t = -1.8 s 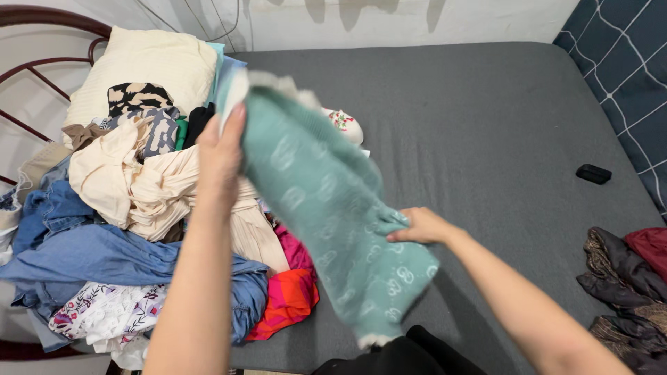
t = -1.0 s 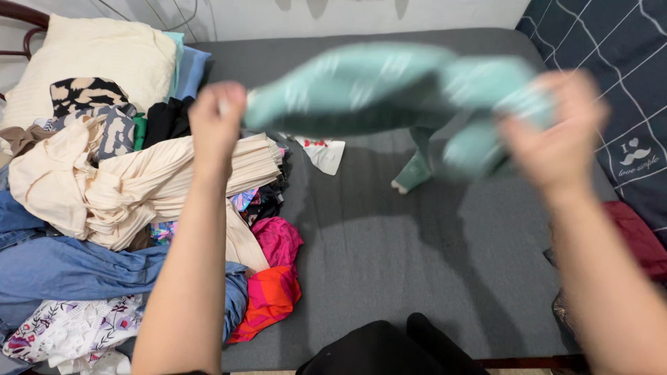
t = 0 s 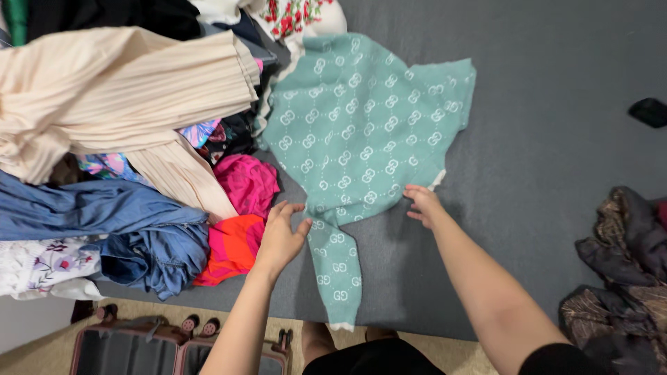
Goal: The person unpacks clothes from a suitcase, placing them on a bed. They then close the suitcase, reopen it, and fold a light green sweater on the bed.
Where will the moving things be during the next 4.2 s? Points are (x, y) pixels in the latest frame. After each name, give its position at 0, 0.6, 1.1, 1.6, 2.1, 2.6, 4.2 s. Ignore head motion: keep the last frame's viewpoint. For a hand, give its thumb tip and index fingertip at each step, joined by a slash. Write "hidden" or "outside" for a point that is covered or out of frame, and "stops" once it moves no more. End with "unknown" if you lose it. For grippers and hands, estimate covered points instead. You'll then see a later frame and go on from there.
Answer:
light green patterned sweater: (354, 130) (333, 126) (332, 199) (314, 273) (358, 341) (381, 300) outside
left hand: (309, 221)/(299, 205) (376, 209)/(345, 172) (297, 172)/(300, 154) (84, 260)/(9, 148) (181, 342)/(155, 255) (259, 178)/(250, 168) (532, 312)/(507, 279)
right hand: (406, 194)/(405, 187) (380, 161)/(367, 158) (397, 237)/(411, 186) (449, 267)/(445, 237) outside/(482, 336) outside/(443, 371) unknown

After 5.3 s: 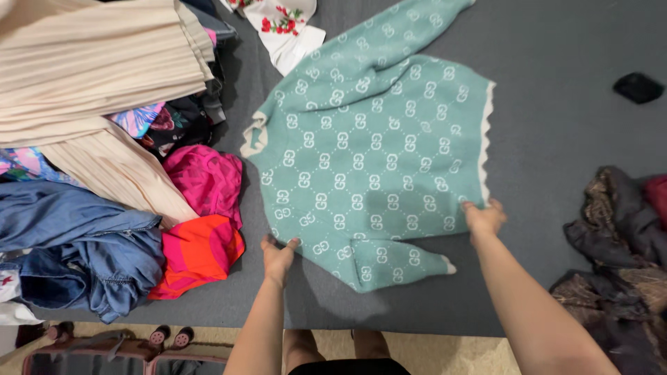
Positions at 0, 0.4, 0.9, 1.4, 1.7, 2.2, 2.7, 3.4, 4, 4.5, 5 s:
light green patterned sweater: (373, 156) (374, 160) (393, 156) (390, 142) (384, 140) (382, 142) (385, 137) (386, 135) (387, 145) (378, 152) (376, 154)
left hand: (294, 240)/(266, 235) (287, 215)/(290, 218) (278, 220)/(281, 235) (284, 170)/(294, 169) (309, 172)/(310, 177) (281, 169)/(276, 169) (286, 163)/(266, 145) (295, 158)/(282, 152) (288, 197)/(289, 183) (265, 206)/(274, 181) (304, 158)/(297, 150)
right hand: (464, 204)/(488, 202) (469, 203)/(468, 204) (512, 214)/(516, 211) (489, 165)/(482, 162) (359, 242)/(377, 197) (423, 218)/(420, 199) (469, 163)/(493, 153) (471, 167)/(491, 164) (447, 210)/(451, 182) (423, 213)/(416, 202) (421, 141)/(420, 137)

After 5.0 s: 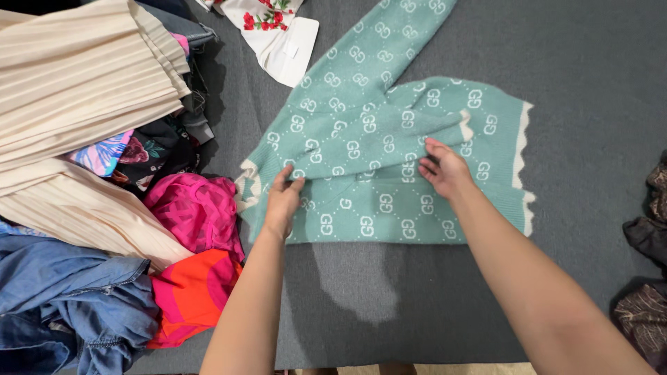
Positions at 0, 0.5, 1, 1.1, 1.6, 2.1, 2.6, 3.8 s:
light green patterned sweater: (380, 167) (378, 169) (383, 165) (380, 163) (384, 146) (382, 141) (380, 158) (361, 173)
left hand: (299, 180)/(291, 170) (301, 227)/(300, 223) (334, 210)/(339, 181) (330, 207)/(334, 178) (316, 97)/(307, 80) (295, 69)/(292, 58) (293, 132)/(294, 126) (292, 188)/(277, 185)
right hand: (431, 148)/(428, 143) (455, 218)/(450, 218) (407, 203)/(403, 183) (418, 189)/(416, 170) (453, 99)/(471, 74) (444, 89)/(451, 80) (467, 143)/(468, 133) (371, 175)/(373, 164)

